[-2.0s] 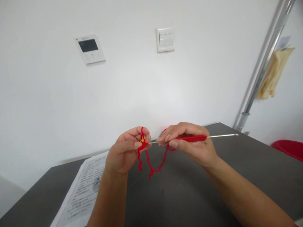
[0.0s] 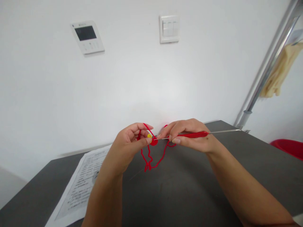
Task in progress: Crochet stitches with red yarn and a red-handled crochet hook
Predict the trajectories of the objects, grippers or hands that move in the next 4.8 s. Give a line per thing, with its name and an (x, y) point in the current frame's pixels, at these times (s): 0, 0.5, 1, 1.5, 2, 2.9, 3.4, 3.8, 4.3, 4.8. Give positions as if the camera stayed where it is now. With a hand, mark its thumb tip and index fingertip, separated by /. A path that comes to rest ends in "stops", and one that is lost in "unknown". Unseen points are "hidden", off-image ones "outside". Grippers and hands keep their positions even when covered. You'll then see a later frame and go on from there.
red-handled crochet hook: (192, 135) (189, 142) (184, 150) (174, 145) (182, 136) (185, 133) (179, 126) (182, 129) (183, 142) (184, 143)
red crochet piece with yellow stitch marker: (153, 141) (152, 137) (154, 133) (153, 130) (152, 130) (149, 132) (146, 129) (146, 129) (153, 131) (152, 131)
left hand: (155, 138)/(153, 130) (151, 136)/(149, 127) (157, 132)/(151, 123) (156, 128)/(150, 118) (147, 129)/(148, 121) (152, 131)/(151, 123) (151, 130)/(149, 120) (154, 131)/(152, 122) (158, 131)/(157, 122) (155, 130)/(150, 116)
right hand: (171, 142)/(170, 144) (163, 143)/(160, 148) (162, 144)/(158, 146) (156, 136)/(154, 136) (161, 133)/(160, 135) (161, 134)/(158, 132) (161, 124)/(162, 127) (163, 127)/(162, 129) (159, 138)/(153, 138) (161, 137)/(154, 138)

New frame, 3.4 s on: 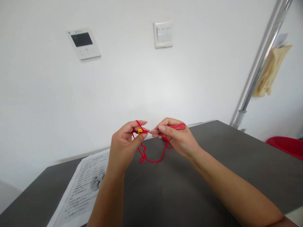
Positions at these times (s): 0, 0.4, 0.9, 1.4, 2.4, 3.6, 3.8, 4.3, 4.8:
red-handled crochet hook: (175, 127) (178, 131) (180, 144) (180, 145) (177, 144) (174, 127) (171, 127) (171, 125) (172, 124)
red crochet piece with yellow stitch marker: (143, 132) (144, 131) (150, 134) (149, 133) (147, 141) (144, 136) (147, 132) stops
left hand: (148, 132)/(146, 123) (151, 134)/(149, 124) (155, 134)/(154, 124) (152, 133)/(147, 119) (151, 142)/(156, 127) (148, 135)/(148, 129) (152, 133)/(150, 129) (151, 131)/(150, 132) (149, 130)/(150, 133)
right hand: (158, 126)/(159, 129) (159, 129)/(159, 132) (157, 141)/(150, 140) (158, 139)/(151, 140) (152, 144)/(151, 145) (163, 125)/(160, 130) (162, 122)/(160, 124) (161, 123)/(160, 125) (160, 121)/(160, 125)

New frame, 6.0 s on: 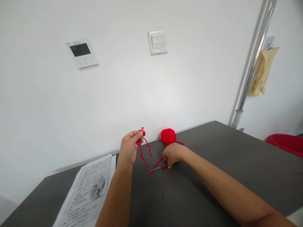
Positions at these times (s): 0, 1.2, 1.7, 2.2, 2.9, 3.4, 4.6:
red crochet piece with yellow stitch marker: (143, 134) (153, 131) (154, 134) (151, 137) (161, 147) (164, 145) (165, 161)
left hand: (145, 132)/(143, 134) (147, 129)/(146, 132) (139, 130)/(139, 129) (151, 135)/(150, 136) (161, 145)/(160, 151) (168, 144)/(167, 152) (168, 157)/(165, 166)
right hand: (154, 154)/(154, 152) (155, 130)/(156, 133) (154, 135)/(156, 134) (154, 137)/(155, 141) (159, 128)/(164, 136) (158, 122)/(163, 130) (165, 153)/(173, 157)

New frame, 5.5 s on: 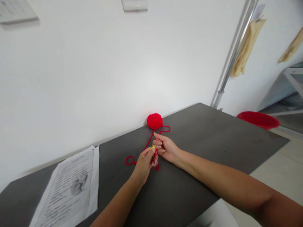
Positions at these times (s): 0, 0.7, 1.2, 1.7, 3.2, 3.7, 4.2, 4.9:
red crochet piece with yellow stitch marker: (155, 151) (155, 152) (155, 150) (156, 151) (154, 149) (156, 151) (153, 149) (140, 143)
left hand: (158, 147)/(157, 154) (158, 147)/(156, 156) (158, 154)/(156, 160) (159, 156)/(157, 162) (156, 152)/(156, 157) (155, 149)/(156, 158) (152, 148)/(152, 157) (143, 138)/(140, 152)
right hand: (150, 131)/(160, 142) (150, 133)/(159, 141) (152, 130)/(163, 143) (153, 131)/(165, 144) (152, 129)/(163, 140) (152, 129)/(164, 141) (154, 128)/(162, 138) (153, 130)/(150, 137)

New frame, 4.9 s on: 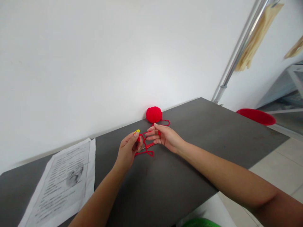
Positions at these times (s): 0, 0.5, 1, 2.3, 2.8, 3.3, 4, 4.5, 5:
red crochet piece with yellow stitch marker: (139, 137) (139, 138) (140, 136) (146, 145) (143, 141) (147, 145) (151, 148) (143, 145) (139, 142)
left hand: (141, 131)/(138, 145) (141, 133)/(137, 146) (141, 131)/(141, 142) (150, 139)/(145, 149) (145, 136)/(141, 146) (151, 139)/(147, 148) (157, 144)/(150, 153) (146, 141)/(144, 147) (143, 135)/(139, 149)
right hand: (152, 123)/(149, 130) (148, 134)/(146, 132) (145, 143)/(148, 145) (162, 122)/(158, 131) (144, 148)/(144, 140) (157, 122)/(148, 125) (154, 122)/(146, 126) (146, 139)/(155, 146) (144, 144)/(152, 151)

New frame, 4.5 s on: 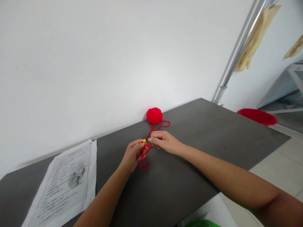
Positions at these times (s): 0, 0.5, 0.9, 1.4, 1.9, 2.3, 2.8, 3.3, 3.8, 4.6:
red crochet piece with yellow stitch marker: (144, 146) (140, 143) (146, 147) (132, 139) (151, 147) (146, 144) (149, 145) (150, 143) (152, 140) (154, 145)
left hand: (147, 142)/(145, 148) (144, 136)/(140, 150) (151, 140)/(146, 151) (135, 131)/(132, 146) (154, 140)/(152, 153) (148, 138)/(146, 150) (153, 139)/(149, 152) (154, 137)/(149, 151) (155, 134)/(152, 147) (157, 144)/(155, 155)
right hand: (146, 140)/(155, 147) (145, 145)/(152, 152) (152, 126)/(146, 129) (146, 143)/(151, 151) (153, 126)/(146, 130) (146, 135)/(156, 143) (151, 127)/(156, 140) (155, 125)/(161, 135) (155, 123)/(159, 137) (159, 130)/(167, 142)

